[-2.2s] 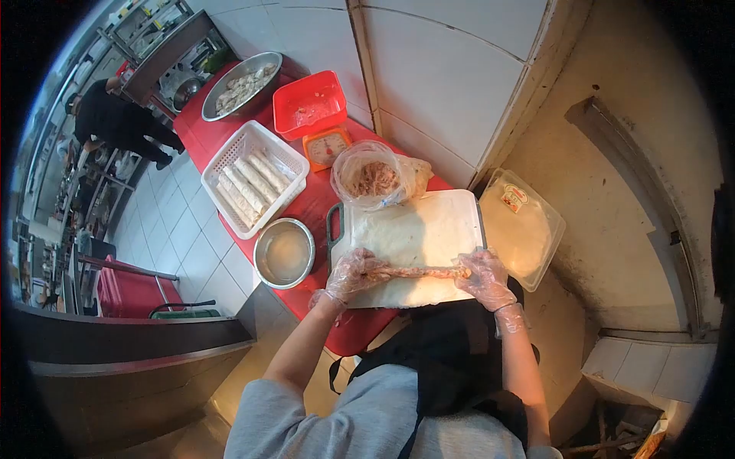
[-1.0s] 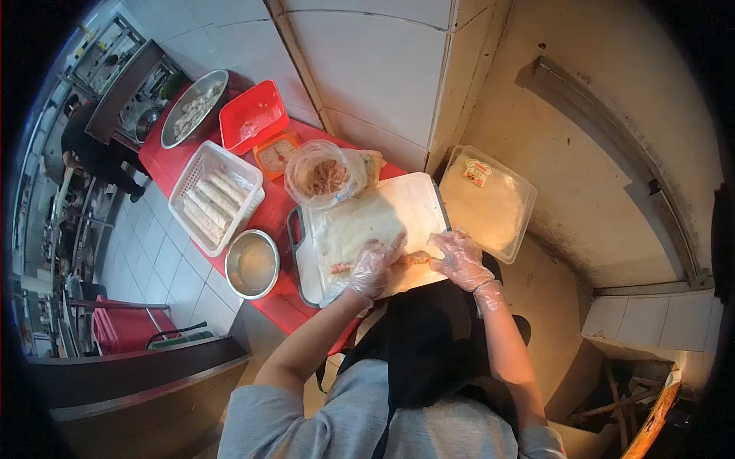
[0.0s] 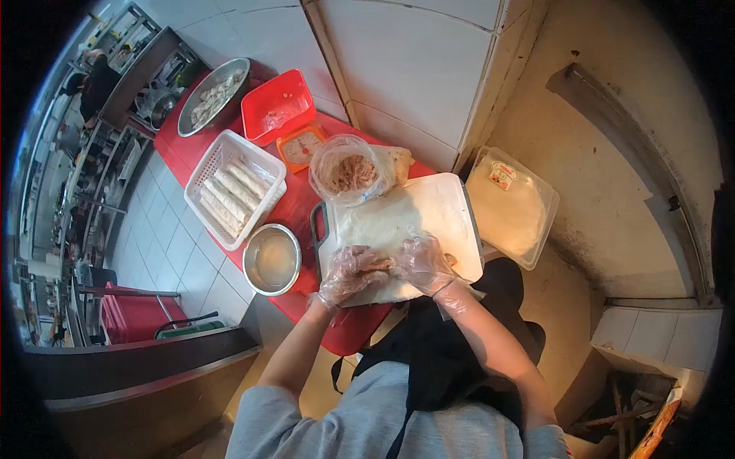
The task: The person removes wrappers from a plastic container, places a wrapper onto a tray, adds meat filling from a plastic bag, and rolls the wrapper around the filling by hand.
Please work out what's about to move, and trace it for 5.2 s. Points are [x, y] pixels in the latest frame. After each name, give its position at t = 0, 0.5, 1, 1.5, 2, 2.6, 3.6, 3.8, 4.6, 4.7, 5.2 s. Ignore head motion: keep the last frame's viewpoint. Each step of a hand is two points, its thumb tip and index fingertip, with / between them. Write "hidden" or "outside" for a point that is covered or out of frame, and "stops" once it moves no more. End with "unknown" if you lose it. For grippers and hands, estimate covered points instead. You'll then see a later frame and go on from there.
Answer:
spring roll wrapper with meat filling: [394, 260] [401, 263] [412, 260] [410, 259] [417, 258] [410, 258] [407, 261] [406, 261] [393, 261] stops
left hand: [379, 273]/[380, 261] [390, 275]/[391, 260] [407, 272]/[408, 264] [411, 274]/[411, 262] [427, 269]/[427, 256] [449, 266]/[450, 256] [361, 281]/[355, 254] [359, 279]/[354, 257] [373, 276]/[373, 257] [375, 277]/[371, 257] [387, 274]/[382, 256]
right hand: [399, 265]/[399, 260] [409, 272]/[411, 260] [427, 270]/[425, 260] [424, 272]/[425, 256] [443, 270]/[441, 254] [460, 269]/[456, 255] [462, 268]/[458, 247] [462, 270]/[459, 247] [398, 266]/[400, 259] [406, 267]/[410, 259] [407, 272]/[411, 257]

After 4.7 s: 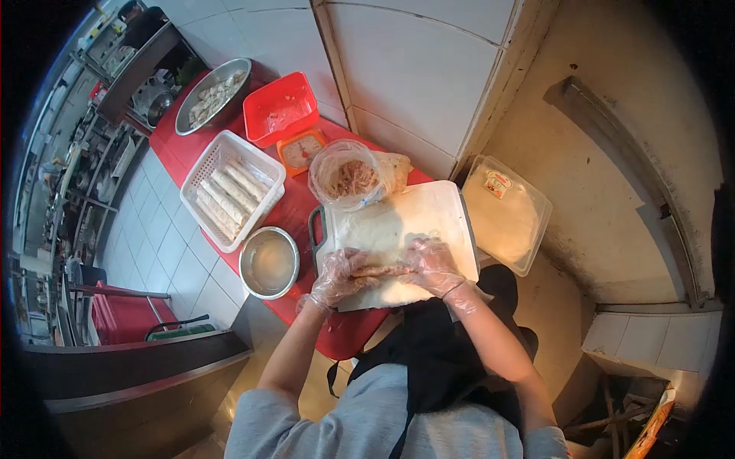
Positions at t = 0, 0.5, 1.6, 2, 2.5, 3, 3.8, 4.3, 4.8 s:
spring roll wrapper with meat filling: [393, 267] [396, 266] [413, 264] [415, 265] [406, 271] [400, 257] [398, 259] [405, 261] [397, 262]
left hand: [373, 282]/[369, 261] [385, 279]/[381, 261] [437, 274]/[439, 247] [400, 273]/[401, 243] [390, 306]/[388, 292] [417, 322]/[425, 312] [387, 268]/[398, 248] [419, 269]/[424, 259] [394, 272]/[397, 259]
right hand: [404, 273]/[408, 264] [405, 278]/[409, 263] [452, 276]/[449, 258] [455, 273]/[452, 261] [428, 306]/[424, 286] [417, 253]/[420, 248] [404, 269]/[404, 252] [429, 268]/[430, 259] [407, 269]/[412, 260]

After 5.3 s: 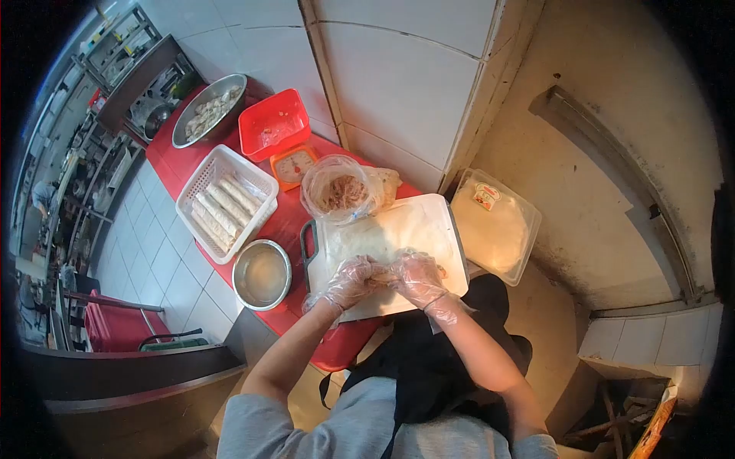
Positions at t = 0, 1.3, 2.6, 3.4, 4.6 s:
left hand: [385, 287]/[390, 274] [368, 285]/[366, 277] [374, 265]/[380, 247] [375, 297]/[379, 288] [362, 290]/[371, 279]
right hand: [394, 281]/[397, 272] [399, 281]/[406, 273] [390, 276]/[393, 267] [413, 292]/[416, 283] [427, 282]/[425, 276]

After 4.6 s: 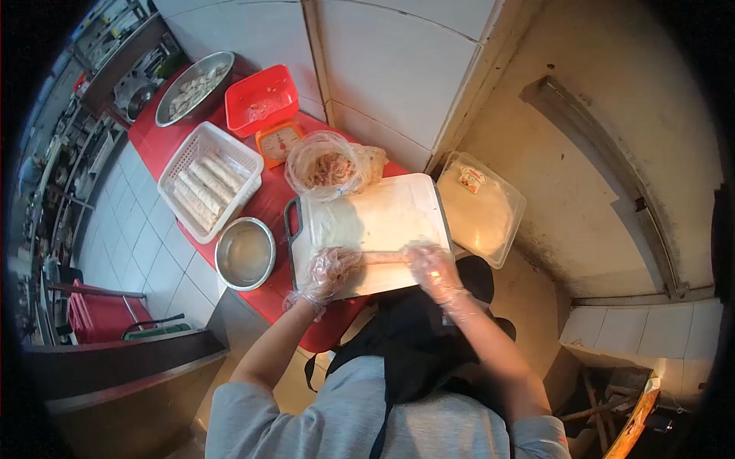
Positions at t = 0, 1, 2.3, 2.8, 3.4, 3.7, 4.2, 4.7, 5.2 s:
left hand: [347, 269]/[356, 257] [320, 260]/[328, 255] [329, 267]/[317, 252] [325, 253]/[306, 239] [364, 289]/[344, 255] [354, 286]/[348, 254] [332, 252]/[338, 230] [337, 255]/[340, 236] [333, 237]/[340, 216]
right hand: [414, 260]/[411, 254] [345, 266]/[340, 259] [274, 264]/[262, 255] [341, 244]/[334, 232] [355, 260]/[345, 247] [347, 233]/[337, 220] [380, 269]/[371, 261] [372, 241]/[374, 239] [369, 255]/[362, 244]

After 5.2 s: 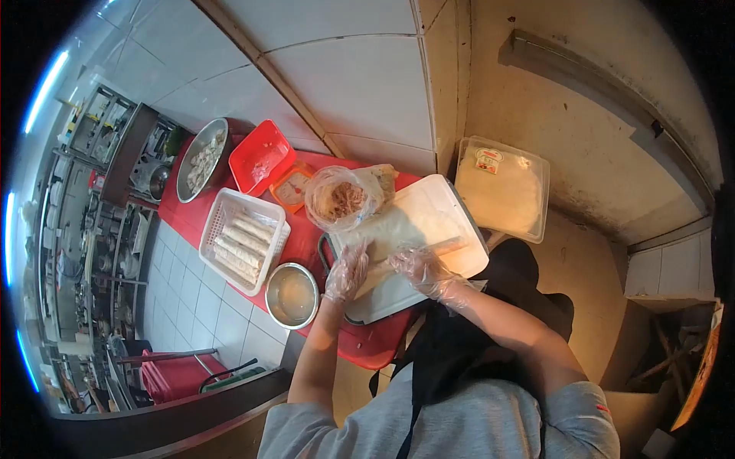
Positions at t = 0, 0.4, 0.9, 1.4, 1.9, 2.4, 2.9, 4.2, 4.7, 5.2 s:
spring roll wrapper with meat filling: [409, 257] [420, 254] [410, 256] [408, 254] [414, 251] [412, 252] [400, 253] [405, 236] [408, 238] [405, 250]
left hand: [365, 261]/[366, 240] [388, 271]/[392, 253] [388, 274]/[393, 253] [384, 271]/[387, 254] [392, 268]/[394, 251] [373, 280]/[375, 265] [372, 273]/[369, 261] [386, 262]/[390, 241] [383, 256]/[386, 240] [393, 262]/[395, 251]
right hand: [403, 269]/[393, 260] [410, 271]/[401, 260] [428, 254]/[423, 248] [419, 250]/[419, 246] [439, 247]/[434, 240] [324, 305]/[319, 290] [391, 251]/[396, 220] [408, 239]/[407, 231] [435, 234]/[433, 223] [418, 256]/[414, 248]

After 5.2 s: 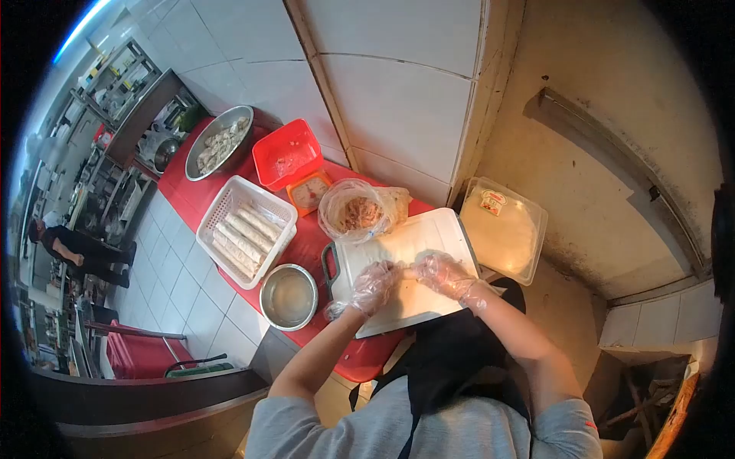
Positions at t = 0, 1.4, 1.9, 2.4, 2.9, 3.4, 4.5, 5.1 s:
spring roll wrapper with meat filling: [409, 272] [405, 281] [405, 271] [404, 259] [401, 257] [395, 249] [413, 283] [421, 262]
left hand: [396, 281]/[399, 272] [399, 293]/[400, 275] [400, 286]/[400, 262] [397, 274]/[398, 251] [378, 269]/[368, 239] [377, 266]/[365, 237] [423, 275]/[413, 243] [414, 241]/[421, 215]
right hand: [419, 279]/[417, 271] [415, 284]/[410, 278] [410, 280]/[409, 270] [414, 267]/[411, 262] [437, 266]/[434, 232] [416, 269]/[411, 236] [419, 270]/[411, 261] [427, 306]/[425, 270]

